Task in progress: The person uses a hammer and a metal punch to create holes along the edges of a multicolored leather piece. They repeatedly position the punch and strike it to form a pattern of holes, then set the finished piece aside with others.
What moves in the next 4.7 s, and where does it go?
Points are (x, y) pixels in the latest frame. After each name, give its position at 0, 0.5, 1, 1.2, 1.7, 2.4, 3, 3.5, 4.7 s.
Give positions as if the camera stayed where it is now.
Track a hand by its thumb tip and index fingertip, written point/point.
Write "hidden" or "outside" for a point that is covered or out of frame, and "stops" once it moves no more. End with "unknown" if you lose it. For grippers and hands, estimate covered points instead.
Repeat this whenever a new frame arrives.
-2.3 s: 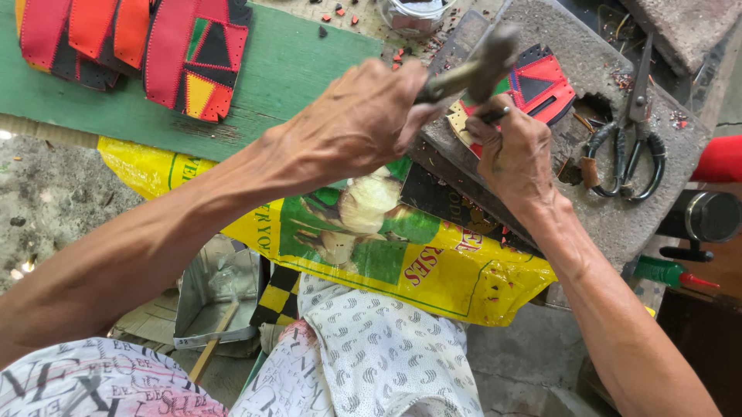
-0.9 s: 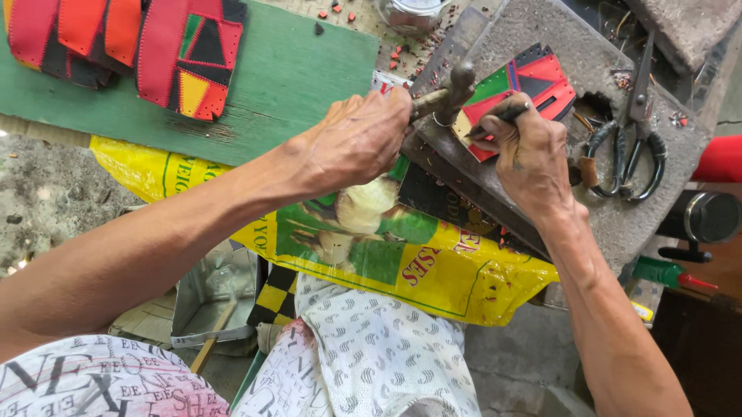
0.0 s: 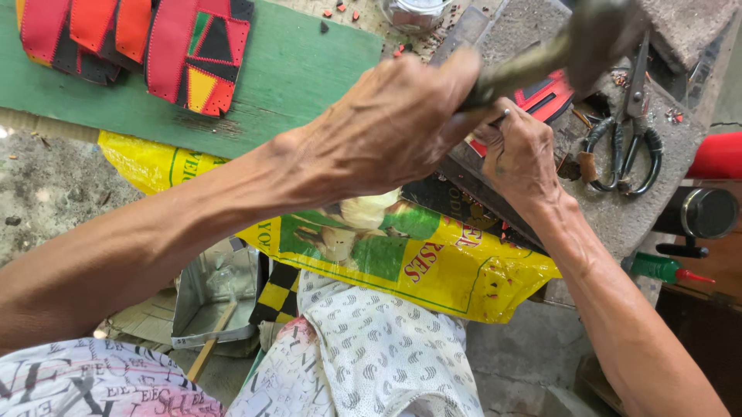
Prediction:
wooden-handled hammer: (522, 72) (543, 48) (434, 100) (436, 90) (434, 105) (522, 75) (489, 98) (483, 113) (446, 114)
metal punch: (496, 119) (493, 118) (514, 113) (513, 110) (503, 127) (503, 126) (499, 126) (496, 128) (512, 132)
left hand: (478, 117)/(445, 99) (507, 98)/(482, 80) (402, 125)/(399, 110) (407, 127)/(407, 106) (402, 132)/(394, 116) (475, 123)/(441, 116) (460, 127)/(428, 110) (457, 139)/(430, 123) (421, 134)/(399, 125)
right hand: (480, 120)/(481, 116) (484, 124)/(478, 107) (503, 106)/(500, 119) (502, 114)/(499, 119) (494, 121)/(495, 127) (481, 128)/(488, 122) (481, 131)/(489, 126) (480, 130)/(487, 124) (492, 135)/(501, 134)

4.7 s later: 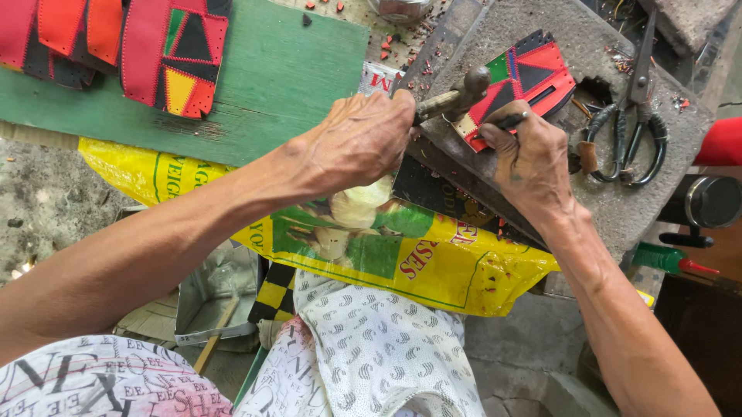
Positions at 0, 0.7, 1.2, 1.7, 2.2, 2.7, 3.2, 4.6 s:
wooden-handled hammer: (436, 107) (536, 69) (551, 23) (437, 108) (439, 114) (441, 116) (511, 109) (564, 48)
metal punch: (506, 123) hidden hidden (523, 103) (520, 119) (508, 128) hidden (505, 132)
left hand: (411, 129)/(388, 120) (498, 119)/(454, 99) (547, 73)/(519, 44) (409, 133)/(395, 126) (415, 139)/(395, 127) (419, 141)/(398, 129) (482, 136)/(458, 111) (509, 110)/(482, 82)
right hand: (485, 127)/(494, 125) (483, 127)/(489, 116) (488, 127)/(487, 114) (502, 112)/(506, 116) (505, 116)/(504, 121) (489, 127)/(498, 132) (489, 129)/(492, 126) (489, 139)/(494, 131)

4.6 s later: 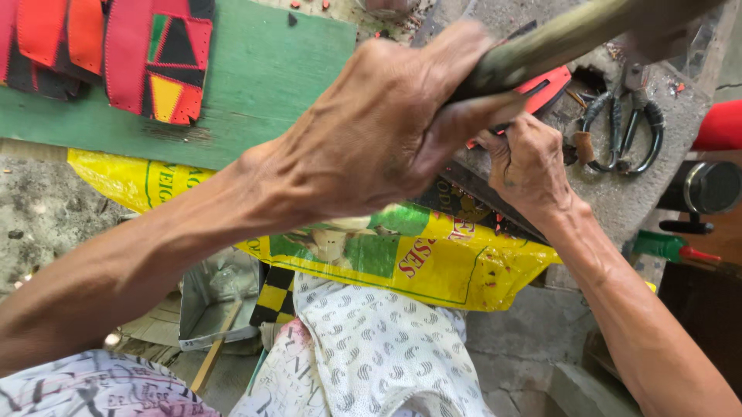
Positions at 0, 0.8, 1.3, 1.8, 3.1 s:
wooden-handled hammer: (551, 44) (361, 133) (344, 151) stops
metal punch: (501, 127) (599, 71) (622, 52) (623, 148) (485, 221)
multicolored patchwork leather piece: (538, 90) (545, 89) (541, 121) (601, 147) (450, 161)
left hand: (495, 111)/(468, 81) (354, 155)/(353, 126) (483, 147)/(479, 31) (497, 185)/(500, 178) (440, 155)/(439, 117)
right hand: (484, 135)/(489, 127) (611, 62)/(601, 72) (617, 58)/(600, 62) (655, 124)/(620, 121) (438, 223)/(471, 167)

